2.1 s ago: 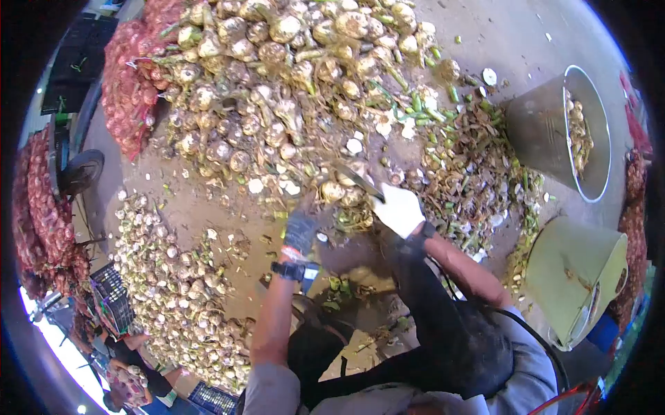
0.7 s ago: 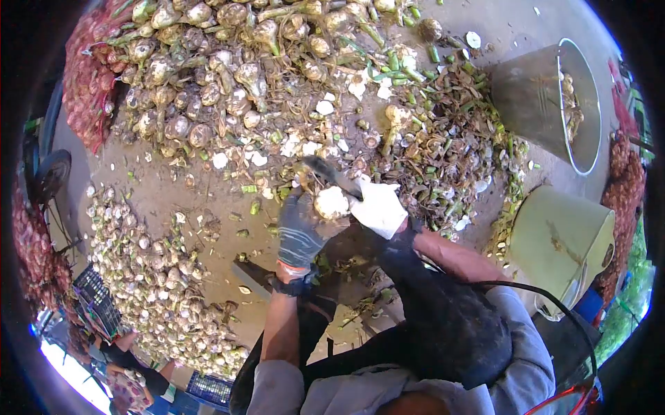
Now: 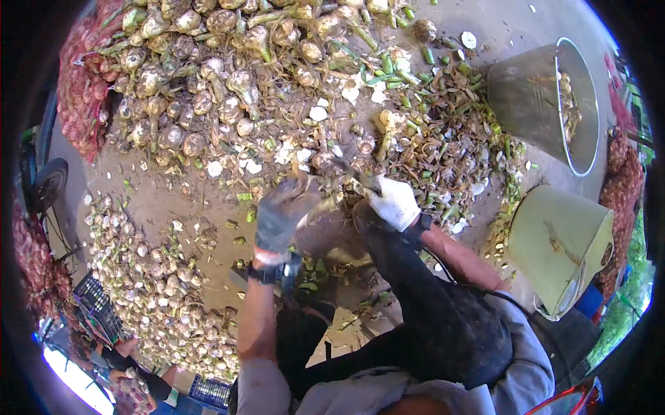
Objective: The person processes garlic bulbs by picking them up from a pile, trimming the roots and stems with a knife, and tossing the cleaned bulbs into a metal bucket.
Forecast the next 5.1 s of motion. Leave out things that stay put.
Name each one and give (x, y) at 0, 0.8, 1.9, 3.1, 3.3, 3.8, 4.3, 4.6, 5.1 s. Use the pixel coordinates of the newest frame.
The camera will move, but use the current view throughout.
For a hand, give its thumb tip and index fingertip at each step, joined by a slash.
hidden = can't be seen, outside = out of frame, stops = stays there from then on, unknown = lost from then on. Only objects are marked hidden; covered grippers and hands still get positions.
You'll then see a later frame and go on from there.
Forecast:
broad-bladed knife: (356, 175) (316, 189) (338, 170) (408, 113) (402, 134) (321, 191) (323, 170) (331, 186) (333, 168)
garlic bulb: (324, 163) (305, 182) (324, 191) hidden hidden hidden hidden hidden hidden
garlic bulb: (390, 120) (390, 120) (390, 120) (394, 117) (367, 136) (314, 184) (312, 194) (299, 218) hidden
left hand: (300, 199)/(304, 185) (318, 196)/(320, 183) (339, 201)/(320, 169) (390, 138)/(377, 111) (368, 152)/(359, 132) (326, 203)/(323, 190) (327, 207)/(309, 179) (277, 215)/(300, 201) (180, 150)/(181, 130)
right hand: (366, 191)/(373, 188) (352, 190)/(351, 179) (353, 191)/(357, 186) (419, 140)/(423, 135) (405, 150)/(409, 144) (358, 191)/(358, 182) (338, 191)/(344, 183) (347, 195)/(351, 187) (348, 187)/(357, 181)

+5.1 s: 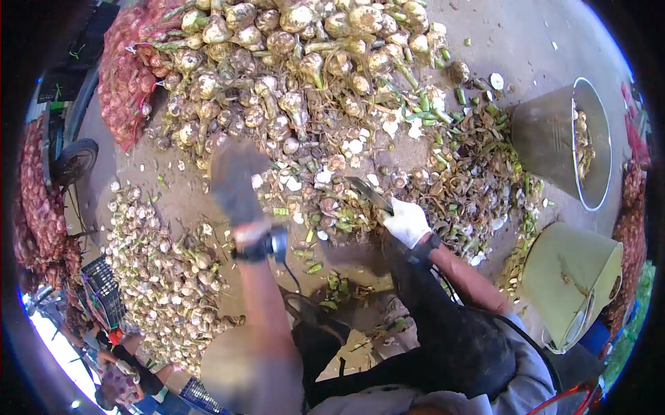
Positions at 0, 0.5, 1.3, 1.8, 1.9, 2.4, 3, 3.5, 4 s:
broad-bladed knife: (370, 194) (370, 189) (321, 228) (362, 207) (350, 196) (360, 213) (363, 196) (319, 209) (345, 191)
garlic bulb: hidden hidden (321, 214) (338, 221) (345, 219) (335, 249) hidden hidden hidden
garlic bulb: hidden hidden (272, 174) (272, 174) (272, 174) (272, 174) (268, 168) (313, 202) (339, 213)
left hand: (241, 156)/(241, 138) (259, 146)/(262, 133) (336, 234)/(330, 222) (340, 239)/(332, 225) (346, 234)/(329, 215) (331, 238)/(338, 225) (278, 175)/(270, 177) (317, 226)/(316, 212) (339, 238)/(331, 215)
right hand: (382, 213)/(390, 208) (381, 210)/(388, 205) (355, 228)/(355, 220) (376, 217)/(382, 213) (365, 220)/(371, 215) (377, 222)/(380, 218) (374, 215)/(380, 211) (353, 209)/(354, 201) (361, 215)/(369, 211)

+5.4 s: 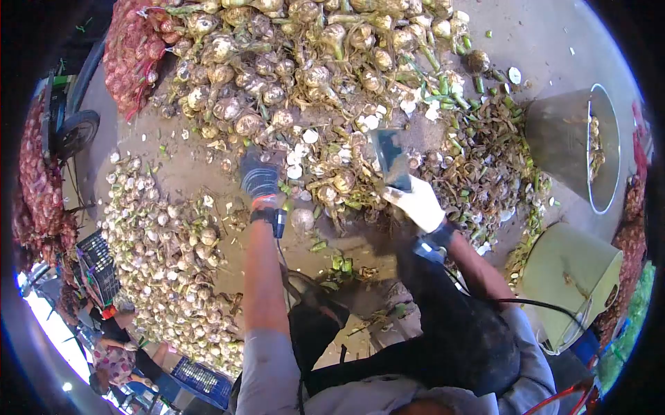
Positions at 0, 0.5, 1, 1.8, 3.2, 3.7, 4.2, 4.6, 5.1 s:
broad-bladed knife: (392, 160) (329, 180) (352, 164) (371, 184) (372, 175) (365, 189) (384, 180) (382, 169) (344, 195)
garlic bulb: hidden (322, 190) (344, 197) (344, 210) (306, 204) (327, 205) (164, 232) hidden hidden
garlic bulb: hidden hidden hidden hidden (337, 201) (356, 201) (181, 241) hidden hidden
left hand: (270, 154)/(262, 147) (324, 206)/(320, 193) (362, 223)/(345, 184) (356, 222)/(349, 201) (327, 211)/(331, 195) (338, 213)/(343, 197) (153, 252)/(153, 223) (354, 189)/(343, 161) (351, 204)/(336, 182)
right hand: (387, 194)/(389, 182) (355, 188)/(363, 183) (360, 191)/(361, 183) (395, 194)/(397, 189) (391, 185)/(397, 182) (379, 198)/(380, 191) (393, 189)/(398, 187) (391, 192)/(397, 186) (379, 203)/(378, 189)

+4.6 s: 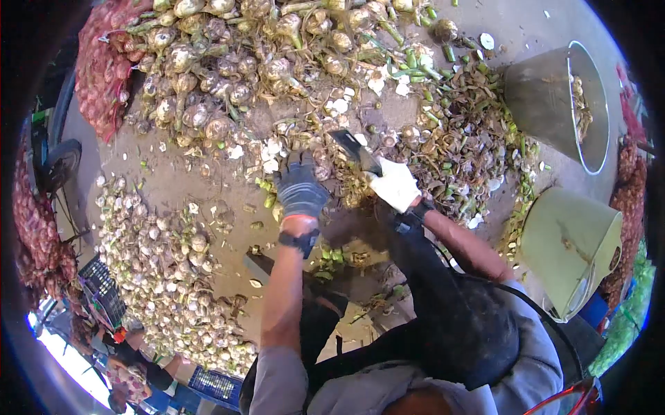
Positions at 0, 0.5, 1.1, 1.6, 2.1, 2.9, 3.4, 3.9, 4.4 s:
broad-bladed knife: (355, 151) (316, 183) (342, 150) (344, 183) (349, 173) (339, 177) (339, 184) (346, 171) (358, 162)
garlic bulb: hidden (309, 181) (332, 176) (307, 234) hidden hidden hidden hidden hidden
garlic bulb: hidden hidden hidden (309, 178) (309, 178) (325, 193) (334, 196) (339, 182) (144, 277)
left hand: (329, 175)/(314, 149) (325, 191)/(308, 171) (334, 189)/(319, 155) (282, 221)/(304, 203) (319, 186)/(299, 184) (334, 215)/(331, 200) (345, 210)/(338, 202) (357, 198)/(331, 173) (137, 293)/(141, 265)
right hand: (367, 174)/(374, 167) (353, 187)/(350, 172) (354, 175)/(358, 171) (372, 192)/(375, 183) (364, 185)/(370, 179) (374, 183)/(376, 178) (373, 186)/(373, 180) (359, 184)/(367, 178) (371, 180)/(375, 172)

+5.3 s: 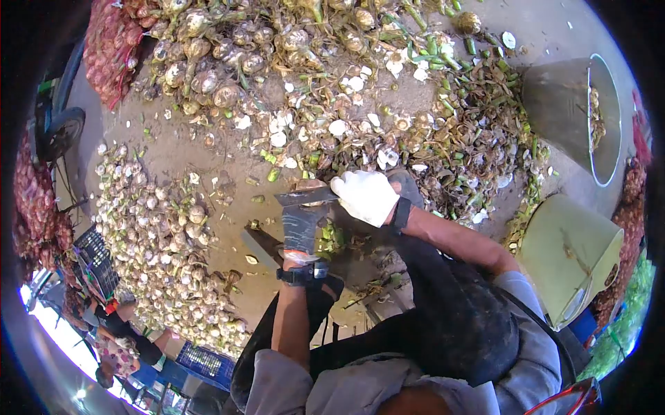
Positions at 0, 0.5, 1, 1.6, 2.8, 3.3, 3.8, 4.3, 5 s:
broad-bladed knife: (308, 196) (349, 165) (327, 188) (360, 136) (364, 114) (361, 133) (362, 126) (365, 127) (321, 161)
garlic bulb: (310, 191) (319, 199) (334, 194) hidden hidden hidden hidden hidden hidden
garlic bulb: (226, 95) (226, 95) (226, 95) (226, 95) (320, 139) (339, 158) hidden hidden hidden
left hand: (325, 203)/(319, 192) (328, 206)/(325, 187) (337, 197)/(330, 173) (259, 107)/(255, 99) (324, 145)/(326, 136) (340, 153)/(345, 147) (211, 175)/(213, 155) (228, 51)/(229, 38) (321, 183)/(321, 171)
right hand: (343, 194)/(345, 188) (374, 173)/(377, 169) (359, 193)/(359, 180) (374, 158)/(382, 155) (387, 129)/(387, 124) (380, 148)/(381, 135) (375, 144)/(381, 140) (372, 150)/(375, 142) (351, 169)/(357, 159)

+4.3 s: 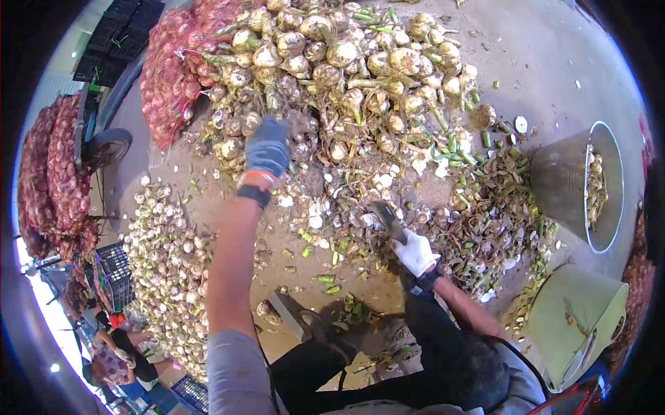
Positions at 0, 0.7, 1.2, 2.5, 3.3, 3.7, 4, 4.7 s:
broad-bladed knife: (390, 221) (351, 250) (378, 224) (382, 236) (378, 231) (349, 248) (355, 252) (380, 230)
garlic bulb: hidden (345, 269) (374, 265) (317, 227) (306, 221) (316, 245) (321, 247) (341, 254)
garlic bulb: hidden (312, 204) (312, 204) (312, 204) (335, 228) (346, 240) (351, 243) (374, 248)
left hand: (282, 143)/(284, 130) (349, 266)/(350, 256) (384, 285)/(373, 253) (320, 234)/(310, 219) (319, 234)/(315, 229) (341, 259)/(340, 248) (343, 262)/(344, 253) (366, 267)/(360, 248)
right hand: (394, 241)/(397, 234) (375, 259)/(380, 251) (389, 246)/(380, 253) (395, 252)/(402, 248) (386, 249)/(395, 247) (379, 257)/(382, 249) (386, 259)/(389, 252) (386, 255)/(391, 248)

